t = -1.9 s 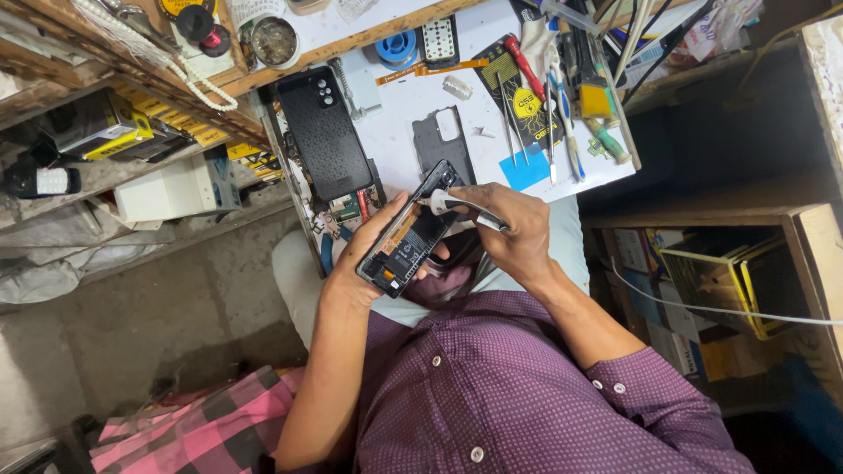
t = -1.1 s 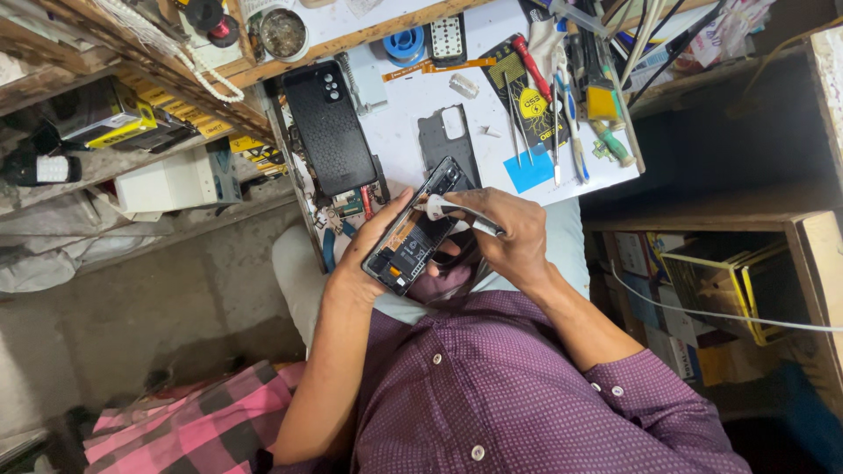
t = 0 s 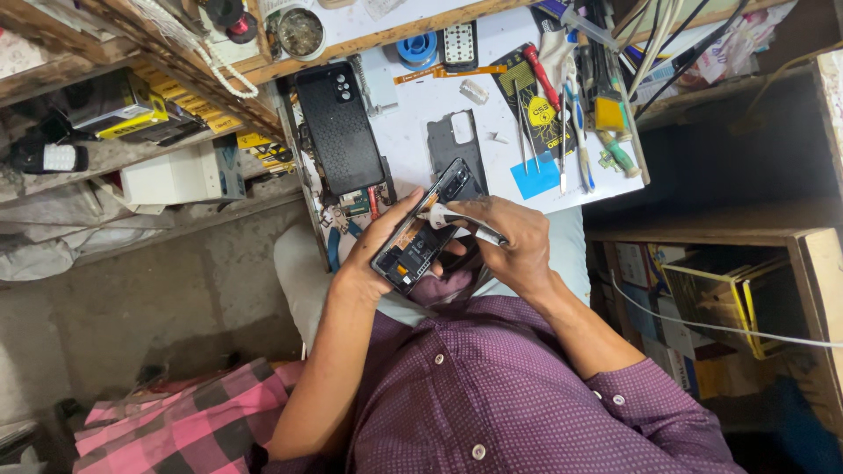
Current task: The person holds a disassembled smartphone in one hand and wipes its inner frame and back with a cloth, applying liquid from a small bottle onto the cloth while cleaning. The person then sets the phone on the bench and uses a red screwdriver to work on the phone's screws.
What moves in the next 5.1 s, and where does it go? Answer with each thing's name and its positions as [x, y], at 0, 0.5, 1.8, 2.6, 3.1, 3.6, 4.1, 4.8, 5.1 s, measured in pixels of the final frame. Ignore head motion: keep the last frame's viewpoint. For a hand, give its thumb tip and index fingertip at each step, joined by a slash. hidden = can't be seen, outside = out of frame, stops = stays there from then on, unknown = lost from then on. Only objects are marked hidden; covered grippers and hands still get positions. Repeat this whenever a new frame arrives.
disassembled smartphone: [425, 226] [410, 199] [424, 202] [425, 199] [425, 201] [423, 201] stops
black and white glue tube with nozzle: [468, 225] [450, 213] [467, 216] [461, 222] [462, 224] [458, 224] [448, 235] stops
left hand: [412, 192]/[450, 207] [398, 176]/[421, 185] [413, 177]/[432, 186] [412, 173]/[429, 186] [412, 176]/[431, 187] [411, 173]/[428, 186] [408, 174]/[431, 182] stops
right hand: [472, 223]/[456, 202] [445, 212]/[437, 194] [471, 213]/[457, 196] [467, 223]/[450, 202] [470, 224]/[449, 205] [464, 223]/[444, 204] [453, 234]/[435, 214] [447, 230]/[430, 216] [445, 232]/[428, 217]

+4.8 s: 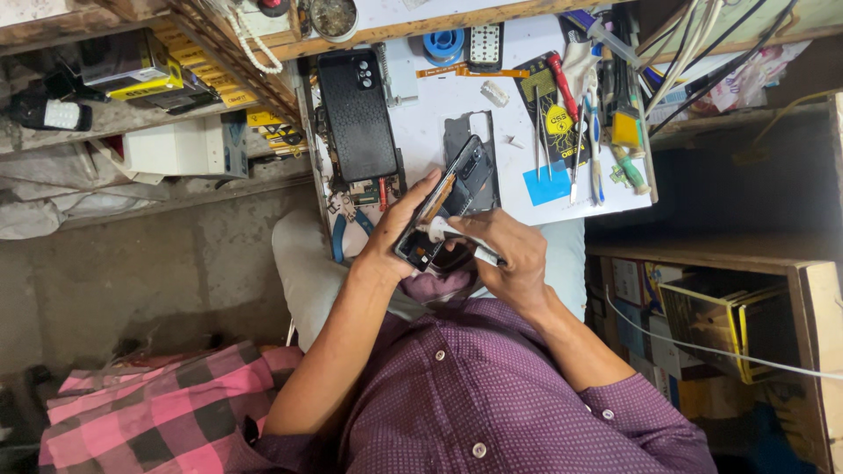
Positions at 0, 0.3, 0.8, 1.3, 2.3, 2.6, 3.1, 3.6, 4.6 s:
disassembled smartphone: [441, 204] [441, 202] [442, 202] [444, 200] [434, 203] [442, 196] [442, 203] [446, 201] [445, 181]
black and white glue tube with nozzle: [466, 241] [465, 242] [471, 237] [464, 246] [459, 239] [459, 235] [462, 237] [461, 241] [529, 209]
left hand: [432, 173]/[455, 185] [431, 172]/[453, 181] [432, 172]/[459, 183] [434, 170]/[463, 178] [432, 165]/[463, 176] [427, 166]/[457, 165] [431, 169]/[461, 178] [435, 165]/[464, 175] [430, 145]/[471, 150]
right hand: [469, 236]/[455, 219] [467, 238]/[453, 220] [480, 237]/[461, 213] [467, 243]/[453, 224] [470, 240]/[448, 219] [456, 234]/[445, 216] [462, 234]/[449, 218] [467, 239]/[448, 222] [552, 208]/[525, 188]

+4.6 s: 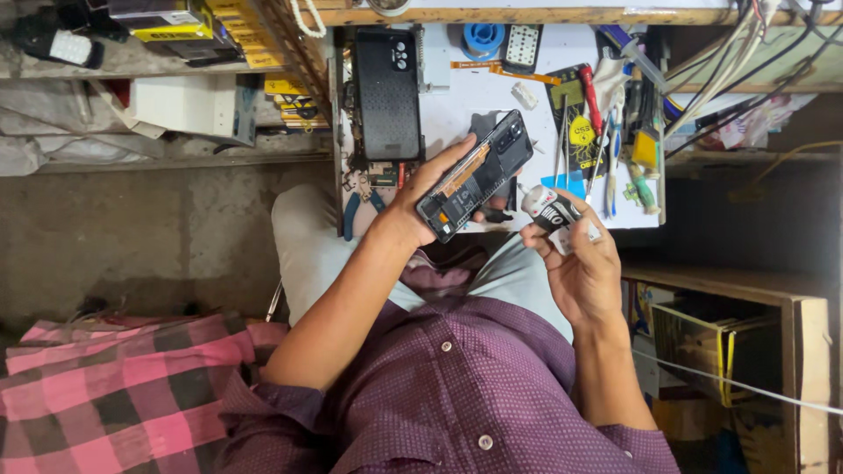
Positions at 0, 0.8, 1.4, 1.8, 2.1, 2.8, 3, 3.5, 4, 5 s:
disassembled smartphone: [474, 176] [469, 165] [474, 179] [482, 185] stops
black and white glue tube with nozzle: [558, 216] [575, 217] [521, 227] [497, 237] [495, 236] [497, 237] [492, 239] [490, 242] stops
left hand: [466, 137]/[504, 149] [462, 121]/[511, 137] [473, 140]/[511, 150] [481, 148]/[515, 162] [487, 151]/[520, 168] stops
right hand: [584, 218]/[556, 195] [592, 217]/[569, 201] [504, 230]/[508, 209] [482, 236]/[490, 209] [480, 235]/[488, 208] [488, 238]/[490, 211] [486, 238]/[487, 214] [488, 241]/[485, 213] [483, 240]/[481, 217] [484, 241]/[480, 219]

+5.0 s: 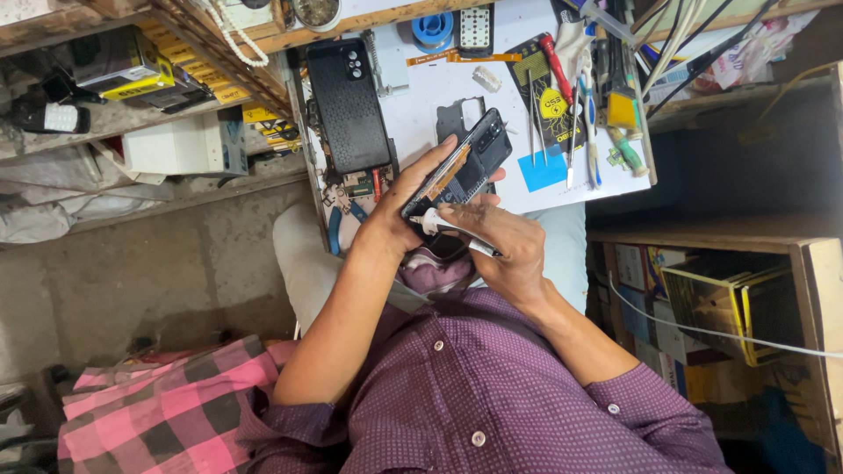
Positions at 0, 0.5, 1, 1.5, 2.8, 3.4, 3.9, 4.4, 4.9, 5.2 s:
disassembled smartphone: [456, 175] [456, 175] [443, 157] [412, 145] stops
black and white glue tube with nozzle: [461, 233] [461, 232] [477, 224] [520, 208] [485, 233] [481, 240] [476, 247] [480, 242] [485, 237] [488, 238]
left hand: [447, 140]/[489, 147] [445, 139]/[491, 148] [411, 128]/[471, 128] [366, 129]/[428, 103] [354, 142]/[417, 97] stops
right hand: [458, 228]/[445, 207] [456, 230]/[446, 209] [468, 225]/[466, 201] [532, 204]/[508, 189] [475, 238]/[477, 219] [474, 241]/[476, 224] [465, 246]/[470, 229] [473, 243]/[475, 226] [478, 241]/[479, 221] [481, 241]/[480, 222]

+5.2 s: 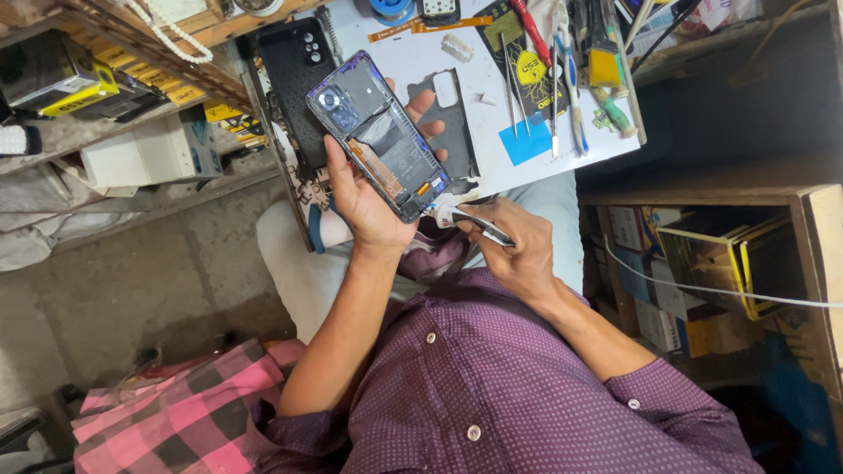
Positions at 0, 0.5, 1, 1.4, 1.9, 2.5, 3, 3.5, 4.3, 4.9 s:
disassembled smartphone: [378, 136] [380, 136] [380, 136] [380, 135] [380, 137] [379, 137] [380, 138] [383, 138] [393, 146] [399, 150]
black and white glue tube with nozzle: [474, 224] [481, 216] [486, 213] [492, 210] [494, 211] [493, 211] [502, 205] stops
left hand: [322, 139]/[387, 83] [323, 139]/[388, 83] [322, 137]/[389, 82] [323, 137]/[389, 83] [323, 139]/[390, 85] [323, 137]/[388, 83] [322, 138]/[390, 84] [323, 135]/[394, 87] [336, 136]/[411, 96] [344, 138]/[417, 103]
right hand: [467, 228]/[464, 208] [471, 218]/[473, 201] [473, 216]/[477, 198] [479, 213]/[484, 193] [481, 212]/[485, 194] [483, 211]/[486, 197] [492, 207]/[494, 192] stops

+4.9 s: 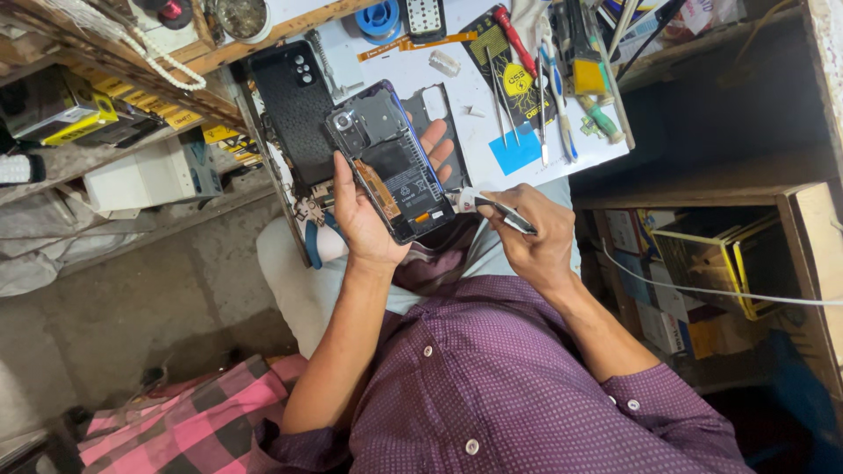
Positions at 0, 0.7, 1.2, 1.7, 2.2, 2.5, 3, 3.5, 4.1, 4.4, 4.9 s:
disassembled smartphone: [389, 162] [391, 163] [400, 166] [401, 167] [398, 172] [381, 185] [379, 187] stops
black and white glue tube with nozzle: [497, 209] [500, 205] [501, 199] [502, 198] [525, 175] [506, 189] [464, 222] [453, 230] [453, 230] [448, 235] [440, 250]
left hand: [333, 154]/[405, 116] [335, 154]/[408, 117] [346, 152]/[418, 120] [346, 151]/[414, 119] [350, 138]/[415, 122] [336, 126]/[408, 138] [345, 138]/[397, 136] [346, 142]/[389, 133] [352, 147]/[391, 138] stops
right hand: [484, 209]/[487, 194] [486, 203]/[490, 188] [488, 198]/[492, 183] [486, 195]/[492, 181] [509, 179]/[512, 157] [489, 194]/[487, 177] [453, 225]/[450, 205] [442, 233]/[439, 214] [441, 233]/[436, 215] [440, 237]/[434, 220] [442, 249]/[423, 232]

